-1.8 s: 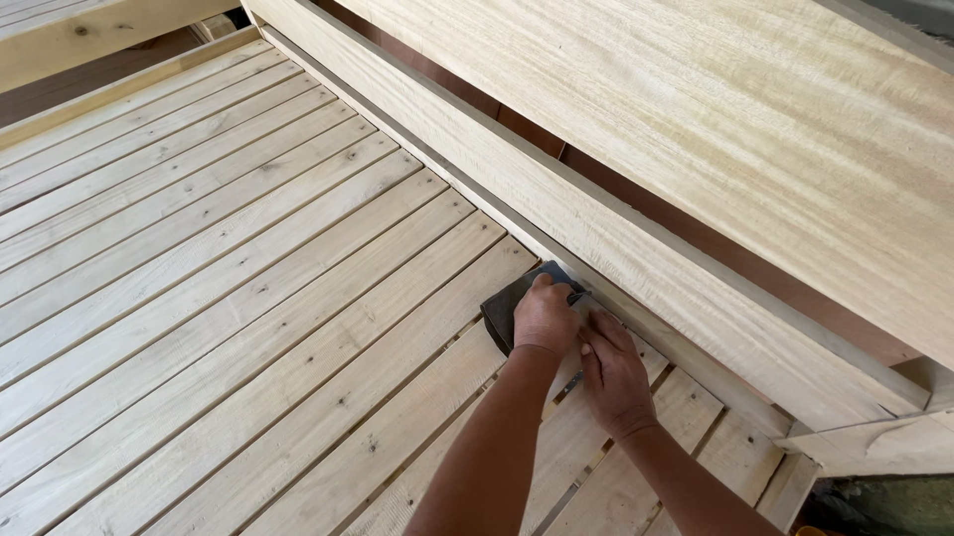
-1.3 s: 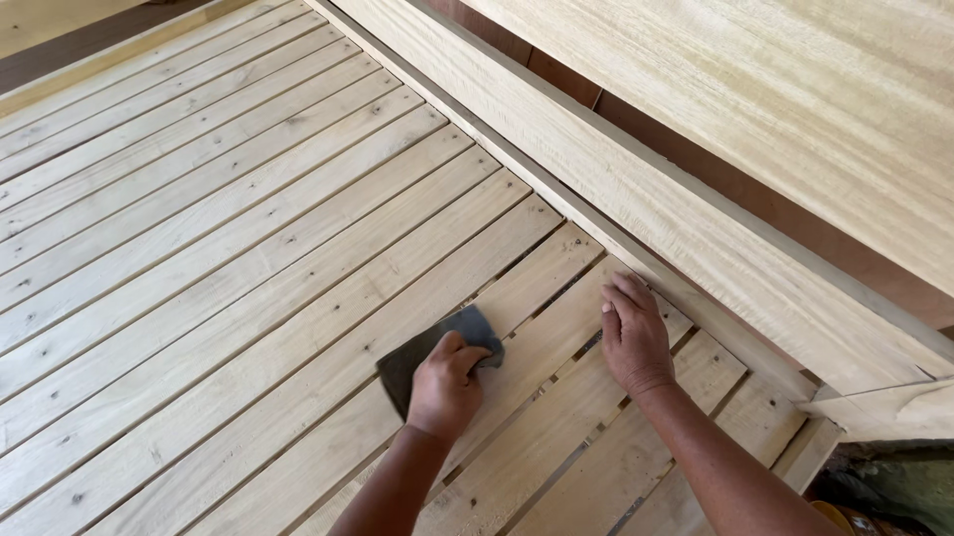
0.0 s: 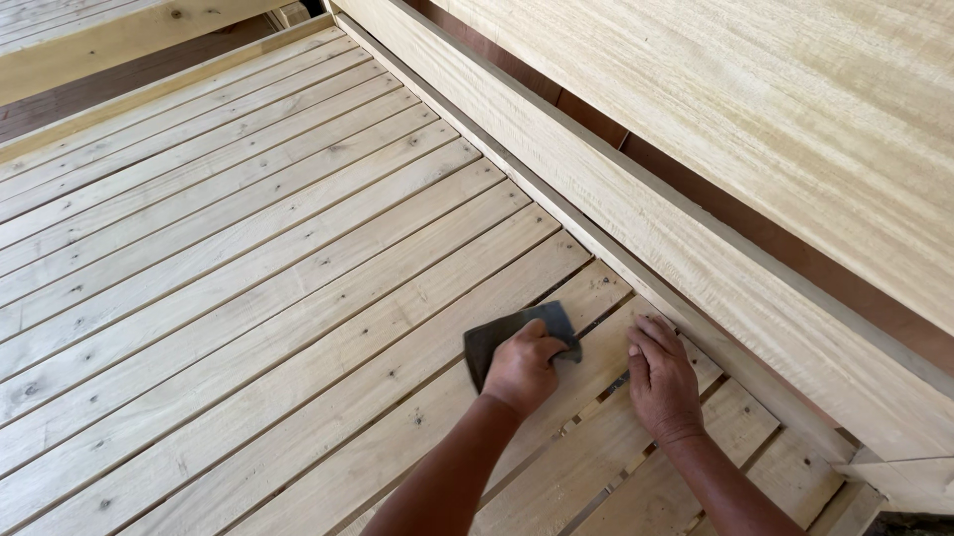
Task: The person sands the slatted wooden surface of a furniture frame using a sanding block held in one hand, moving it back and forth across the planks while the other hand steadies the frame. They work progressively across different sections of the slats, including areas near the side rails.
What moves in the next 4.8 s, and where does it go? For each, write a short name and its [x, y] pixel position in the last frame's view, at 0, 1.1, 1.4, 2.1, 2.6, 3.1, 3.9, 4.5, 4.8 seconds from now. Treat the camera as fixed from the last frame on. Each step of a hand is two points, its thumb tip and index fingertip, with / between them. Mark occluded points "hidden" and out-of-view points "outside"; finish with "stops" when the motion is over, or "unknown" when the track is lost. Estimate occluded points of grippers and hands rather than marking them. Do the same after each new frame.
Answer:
dark gray sanding block: [517, 344] [386, 434] [499, 355] [524, 337] [411, 441] [574, 365] [580, 358] [566, 362] [597, 341]
left hand: [544, 358]/[564, 349] [420, 449]/[438, 431] [525, 366]/[546, 355] [554, 344]/[569, 337] [455, 464]/[464, 450] [608, 381]/[622, 369] [614, 375]/[624, 359] [607, 366]/[613, 355] [636, 356]/[638, 345]
right hand: [636, 345]/[631, 331] [654, 399]/[673, 354] [663, 402]/[676, 360] [667, 407]/[681, 366] [664, 403]/[677, 363] [655, 410]/[669, 369] [640, 419]/[659, 374] [641, 415]/[657, 368] [652, 412]/[661, 364]

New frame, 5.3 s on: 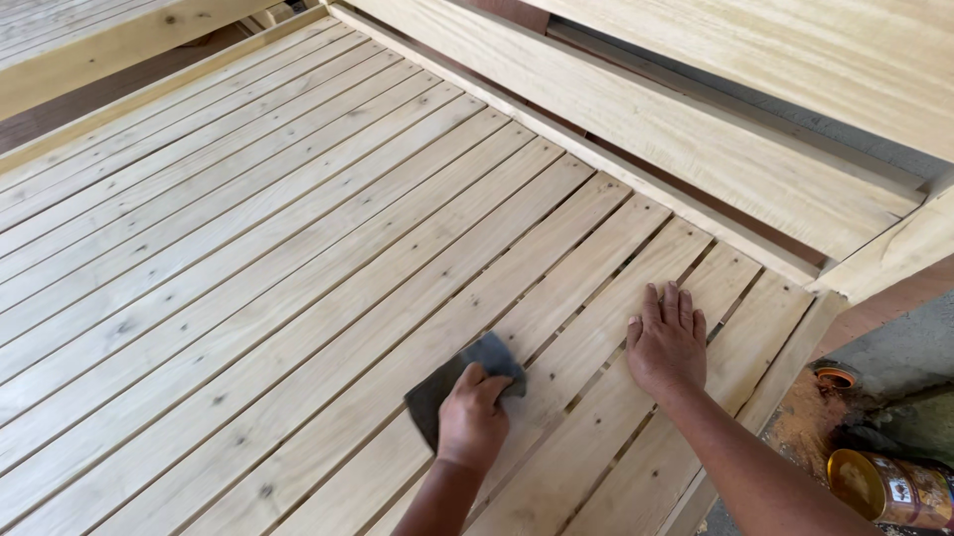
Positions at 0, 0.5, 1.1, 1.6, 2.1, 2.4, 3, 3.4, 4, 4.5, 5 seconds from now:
dark gray sanding block: [464, 386] [412, 443] [400, 454] [513, 341] [463, 392] [525, 333] [478, 371] [566, 287] [613, 239] [552, 293] [419, 420]
left hand: [493, 398]/[510, 381] [440, 461]/[460, 440] [438, 474]/[450, 454] [538, 351]/[556, 342] [487, 413]/[507, 400] [553, 350]/[568, 336] [500, 390]/[521, 377] [592, 299]/[608, 291] [647, 244]/[656, 239] [583, 301]/[595, 293] [448, 432]/[467, 418]
right hand: [634, 316]/[653, 282] [608, 348]/[629, 313] [614, 348]/[631, 314] [609, 351]/[629, 317] [609, 353]/[628, 319] [609, 354]/[625, 320] [604, 356]/[622, 322] [639, 345]/[650, 310] [669, 321]/[687, 287] [646, 353]/[666, 318] [587, 417]/[610, 377]

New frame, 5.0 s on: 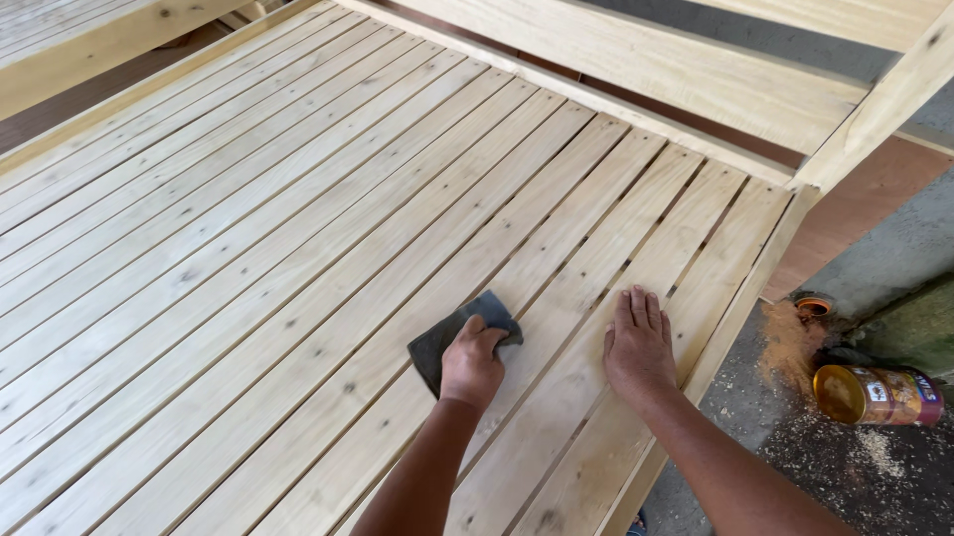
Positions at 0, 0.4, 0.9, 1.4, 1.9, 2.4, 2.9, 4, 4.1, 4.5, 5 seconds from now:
dark gray sanding block: [462, 341] [363, 452] [447, 443] [498, 388] [553, 318] [625, 225] [640, 205] [590, 262] [578, 282] [578, 283] [569, 298]
left hand: [489, 349]/[505, 335] [396, 454]/[411, 434] [478, 466]/[494, 443] [526, 407]/[542, 387] [580, 331]/[593, 320] [658, 229]/[664, 225] [671, 209]/[676, 202] [616, 270]/[627, 263] [606, 294]/[618, 277] [604, 292]/[619, 281] [595, 308]/[606, 294]
right hand: [610, 325]/[626, 290] [589, 342]/[604, 307] [582, 350]/[601, 314] [592, 355]/[599, 317] [639, 286]/[638, 258] [701, 236]/[695, 208] [695, 237]/[690, 202] [679, 283]/[676, 268] [681, 284]/[676, 263] [697, 270]/[684, 251] [695, 272]/[685, 247]

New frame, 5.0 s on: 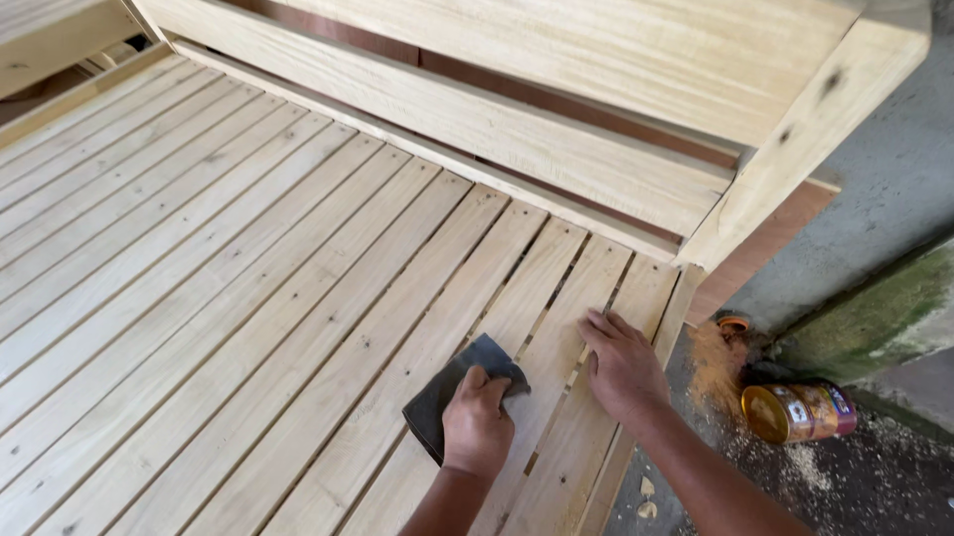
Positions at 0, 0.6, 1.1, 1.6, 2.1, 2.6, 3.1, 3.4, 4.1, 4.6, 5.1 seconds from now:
dark gray sanding block: [464, 395] [477, 361] [535, 262] [528, 273] [511, 300] [490, 339] [519, 297] [487, 345] [510, 310] [493, 339] [523, 286]
left hand: [493, 404]/[505, 385] [507, 368]/[520, 349] [565, 264]/[571, 259] [561, 274]/[567, 268] [542, 309]/[552, 296] [519, 352]/[531, 329] [547, 309]/[558, 289] [515, 355]/[527, 333] [540, 316]/[549, 299] [522, 349]/[534, 326] [551, 292]/[562, 279]
right hand: [596, 350]/[584, 321] [597, 341]/[579, 320] [610, 306]/[594, 286] [615, 303]/[604, 285] [619, 299]/[605, 281] [623, 296]/[608, 281] [626, 296]/[610, 282] [626, 296]/[611, 278] [622, 299]/[609, 283] stops

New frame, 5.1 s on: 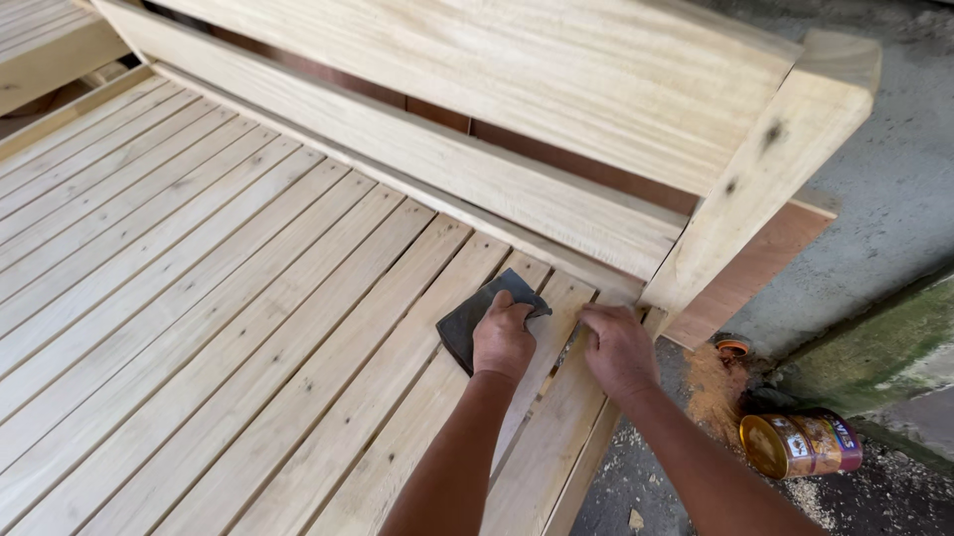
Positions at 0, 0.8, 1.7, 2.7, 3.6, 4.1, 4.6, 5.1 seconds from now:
dark gray sanding block: [489, 319] [426, 410] [449, 375] [499, 306] [407, 441] [343, 535] outside outside
left hand: [518, 325]/[530, 311] [456, 420]/[474, 394] [478, 384]/[494, 363] [529, 307]/[539, 294] [440, 450]/[454, 431] outside/[398, 523] outside outside
right hand: [598, 332]/[582, 320] [603, 330]/[591, 314] [594, 338]/[581, 318] [601, 331]/[582, 315] [542, 453]/[526, 416] [548, 448]/[533, 413] [540, 442]/[527, 408] [539, 436]/[526, 405]

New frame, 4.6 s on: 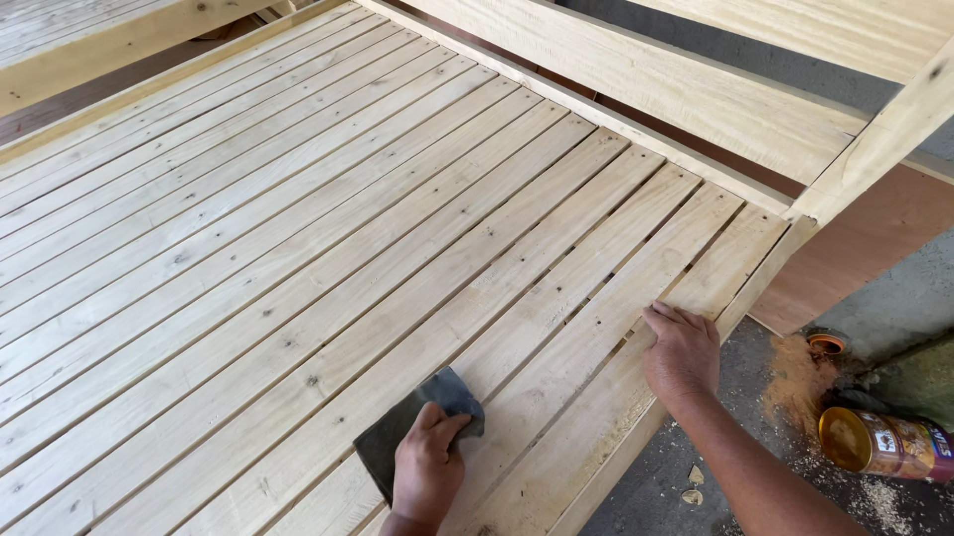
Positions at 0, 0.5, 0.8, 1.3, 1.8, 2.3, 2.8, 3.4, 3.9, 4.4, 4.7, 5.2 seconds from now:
dark gray sanding block: [417, 430] [432, 412] [458, 386] [385, 463] [344, 506] [385, 469] [422, 426] [413, 436] [377, 465] outside [398, 439] [336, 505]
left hand: [447, 444]/[464, 418] [460, 426]/[480, 403] [483, 403]/[504, 384] [411, 480]/[431, 457] [379, 524]/[404, 496] [410, 490]/[432, 467] [448, 445]/[468, 430] [437, 452]/[457, 440] [403, 486]/[425, 465] outside/[351, 527] [422, 456]/[445, 442] [363, 528]/[386, 510]
right hand: [659, 337]/[649, 310] [659, 333]/[647, 309] [660, 331]/[649, 306] [636, 369]/[628, 335] [613, 404]/[607, 368] [599, 431]/[595, 393] [604, 430]/[594, 392] [602, 427]/[594, 391] [595, 421]/[590, 386] [590, 417]/[583, 386] [593, 419]/[585, 385] [574, 455]/[577, 411]

